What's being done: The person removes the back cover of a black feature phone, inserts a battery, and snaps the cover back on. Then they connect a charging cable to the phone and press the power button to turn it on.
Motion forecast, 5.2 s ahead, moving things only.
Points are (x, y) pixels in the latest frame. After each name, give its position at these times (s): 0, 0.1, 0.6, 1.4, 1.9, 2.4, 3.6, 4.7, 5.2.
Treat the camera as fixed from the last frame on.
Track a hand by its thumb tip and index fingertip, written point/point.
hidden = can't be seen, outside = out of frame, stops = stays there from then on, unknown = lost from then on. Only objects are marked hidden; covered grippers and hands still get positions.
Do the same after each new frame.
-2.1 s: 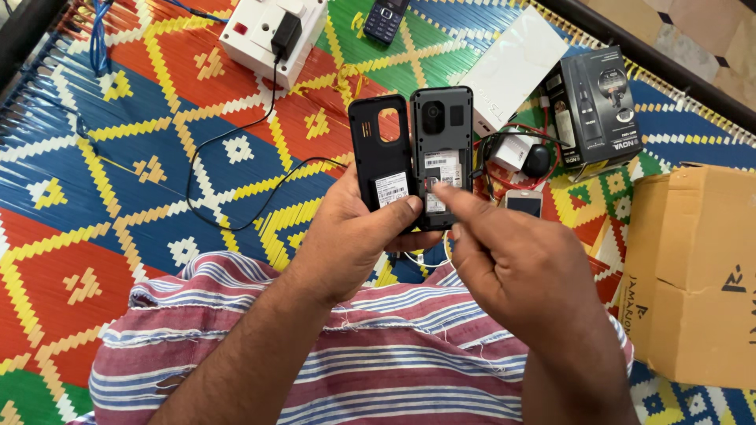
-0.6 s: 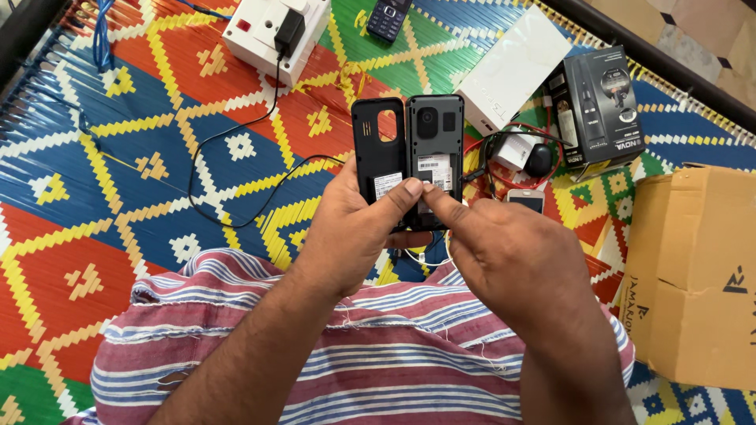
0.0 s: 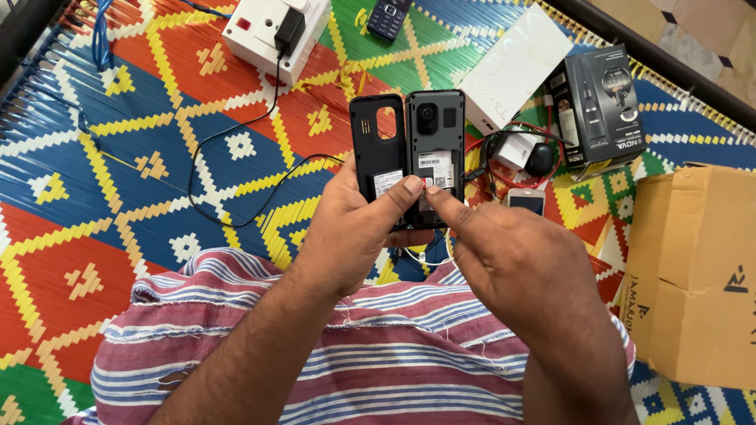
black phone back cover: (380, 157) (381, 156) (381, 155) (384, 157) (387, 158) (389, 158) (398, 162) (388, 155) (394, 157)
black phone battery with white label: (389, 185) (389, 185) (389, 184) (394, 188) (396, 189) stops
left hand: (413, 180)/(408, 163) (413, 179)/(408, 162) (410, 183)/(405, 154) (415, 191)/(411, 159) (417, 192)/(412, 160) (420, 189)/(417, 158) (427, 195)/(422, 157) (378, 146)/(426, 139) (375, 143)/(422, 138)
right hand: (458, 235)/(432, 192) (456, 239)/(433, 190) (471, 182)/(488, 145) (449, 175)/(471, 118) (445, 182)/(463, 122) (447, 185)/(462, 121) (441, 177)/(454, 123) (454, 173)/(459, 133) (392, 239)/(408, 165)

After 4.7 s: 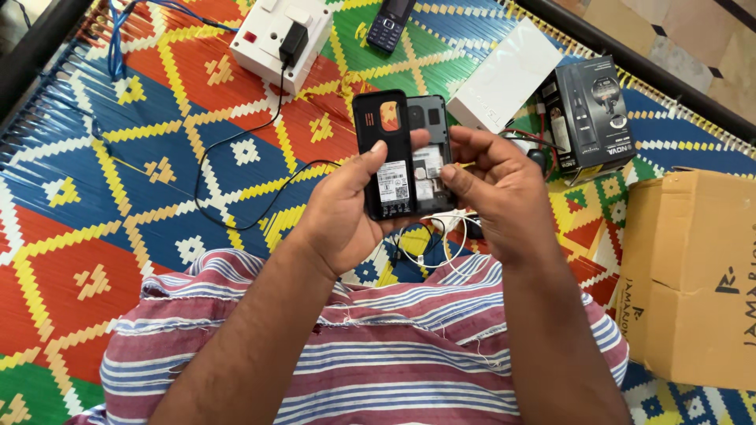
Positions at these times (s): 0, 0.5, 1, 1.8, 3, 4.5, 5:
black feature phone: (430, 155) (425, 145) (431, 159) (430, 154) (428, 154) (423, 128) (436, 139)
black phone back cover: (385, 152) (391, 155) (384, 160) (364, 146) (374, 158) (422, 198) (416, 205)
black phone battery with white label: (393, 188) (398, 188) (483, 187) (510, 148) (432, 168) (422, 141) (436, 153)
left hand: (376, 144)/(420, 138) (374, 143)/(417, 139) (369, 137)/(421, 141) (341, 131)/(391, 100) (355, 138)/(406, 116) (390, 119)/(435, 131) (405, 132)/(435, 142)
right hand: (447, 169)/(451, 134) (391, 231)/(403, 160) (488, 189)/(504, 176) (527, 151)/(520, 105) (428, 197)/(435, 142) (446, 165)/(458, 137) (426, 167)/(440, 130)

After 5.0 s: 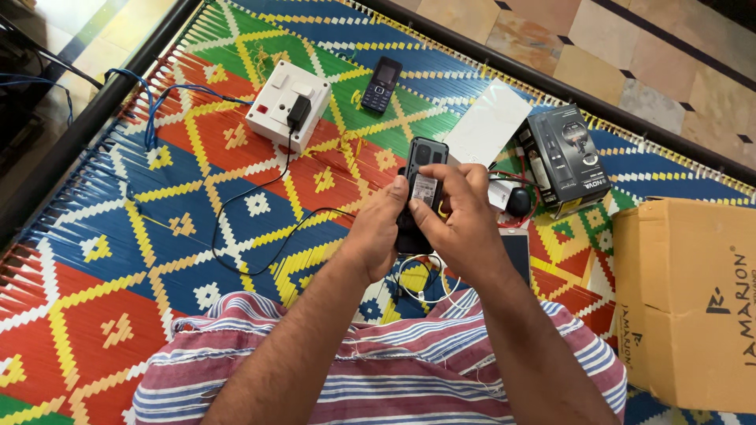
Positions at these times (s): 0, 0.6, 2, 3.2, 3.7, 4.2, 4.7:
black feature phone: (423, 181) (415, 182) (387, 167) (423, 188) (424, 188) (416, 183) (413, 185)
black phone back cover: (410, 238) (404, 233) (382, 217) (405, 239) (404, 240) (400, 237) (398, 236)
black phone battery with white label: (423, 192) (507, 171) (418, 230) (446, 181) (463, 189) (515, 173) (476, 188)
left hand: (396, 177)/(423, 184) (390, 176)/(416, 184) (363, 163)/(386, 165) (399, 181)/(428, 188) (400, 182)/(427, 185) (391, 176)/(419, 185) (390, 179)/(414, 185)
right hand: (414, 204)/(423, 173) (536, 165)/(519, 158) (418, 231)/(427, 219) (461, 182)/(460, 168) (472, 185)/(472, 166) (524, 178)/(513, 166) (493, 176)/(480, 164)

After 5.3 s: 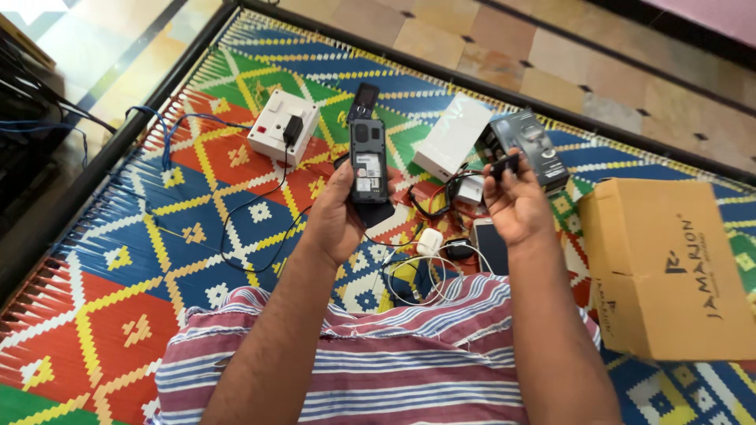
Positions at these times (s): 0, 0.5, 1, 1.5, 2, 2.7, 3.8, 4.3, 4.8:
black feature phone: (369, 162) (416, 132) (412, 107) (395, 124) (416, 128) (413, 142) (390, 131) (377, 137) (390, 145)
black phone back cover: (372, 211) (410, 202) (409, 189) (394, 182) (415, 178) (409, 189) (388, 181) (389, 176) (415, 163)
black phone battery with white label: (504, 166) (526, 138) (466, 98) (496, 90) (450, 129) (422, 143) (392, 141) (378, 151) (389, 158)
left hand: (345, 162)/(372, 157) (375, 143)/(415, 123) (365, 115)/(418, 101) (365, 126)/(398, 123) (393, 129)/(411, 131) (389, 139)/(412, 141) (366, 133)/(390, 129) (368, 135)/(377, 130) (383, 139)/(386, 135)
right hand: (507, 170)/(512, 153) (539, 152)/(548, 123) (488, 96)/(486, 65) (514, 94)/(521, 73) (468, 127)/(466, 118) (438, 139)/(433, 130) (407, 163)/(403, 146) (404, 179)/(398, 162) (426, 166)/(423, 161)

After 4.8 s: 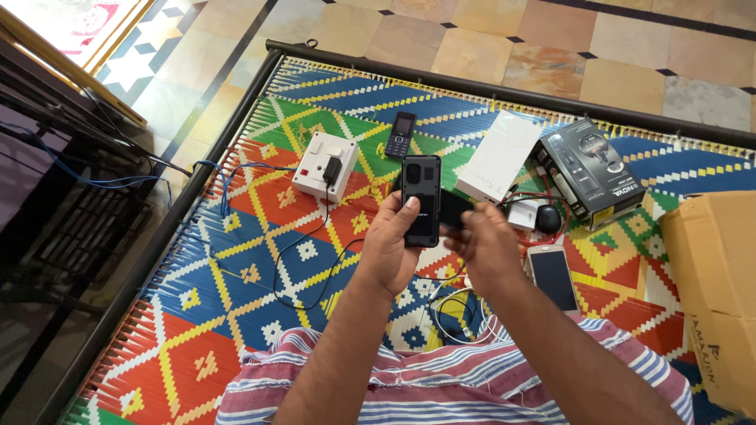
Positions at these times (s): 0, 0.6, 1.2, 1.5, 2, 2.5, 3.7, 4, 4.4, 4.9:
black feature phone: (422, 201) (414, 209) (416, 211) (414, 209) (440, 230) (451, 237) (448, 240) (450, 242) (419, 214) (424, 210)
black phone back cover: (456, 210) (453, 200) (417, 212) (416, 210) (440, 230) (451, 237) (448, 240) (450, 242) (419, 214) (424, 206)
left hand: (413, 197)/(418, 189) (381, 193)/(424, 191) (385, 196)/(433, 198) (401, 195)/(435, 197) (444, 226)/(449, 207) (457, 235)/(462, 218) (448, 221)/(458, 218) (458, 231)/(457, 227) (415, 206)/(407, 188) (412, 219)/(388, 182)
right hand: (468, 214)/(465, 207) (462, 235)/(477, 233) (419, 252)/(430, 250) (417, 258)/(422, 246) (482, 200)/(469, 189) (479, 201)/(469, 209) (477, 196)/(460, 214) (480, 197)/(466, 217) (449, 220)/(438, 223) (446, 230)/(446, 211)

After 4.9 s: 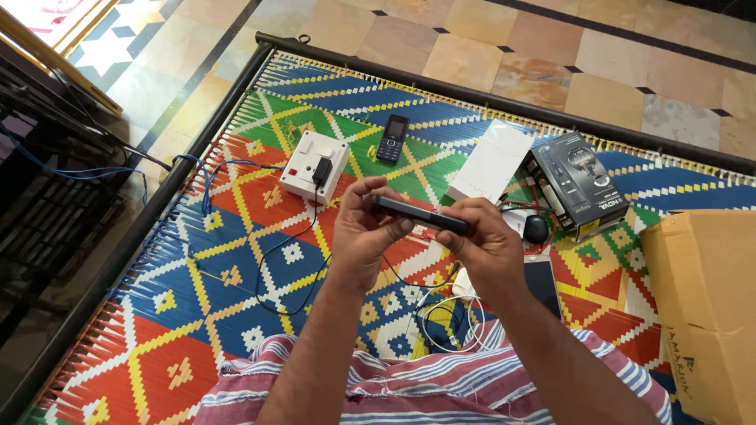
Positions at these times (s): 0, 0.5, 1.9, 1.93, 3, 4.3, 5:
black feature phone: (421, 215) (419, 216) (424, 229) (424, 229) (436, 222) (438, 204) (433, 205)
black phone back cover: (421, 211) (419, 213) (424, 226) (424, 226) (436, 219) hidden hidden
left hand: (407, 224)/(384, 185) (405, 220)/(390, 200) (427, 239)/(415, 221) (428, 239)/(415, 220) (431, 227)/(423, 211) (408, 233)/(408, 221) (282, 352)/(291, 302)
right hand: (442, 237)/(442, 217) (442, 237)/(442, 216) (441, 242)/(437, 219) (442, 240)/(437, 219) (457, 238)/(460, 216) (460, 221)/(446, 201) (452, 220)/(440, 201)

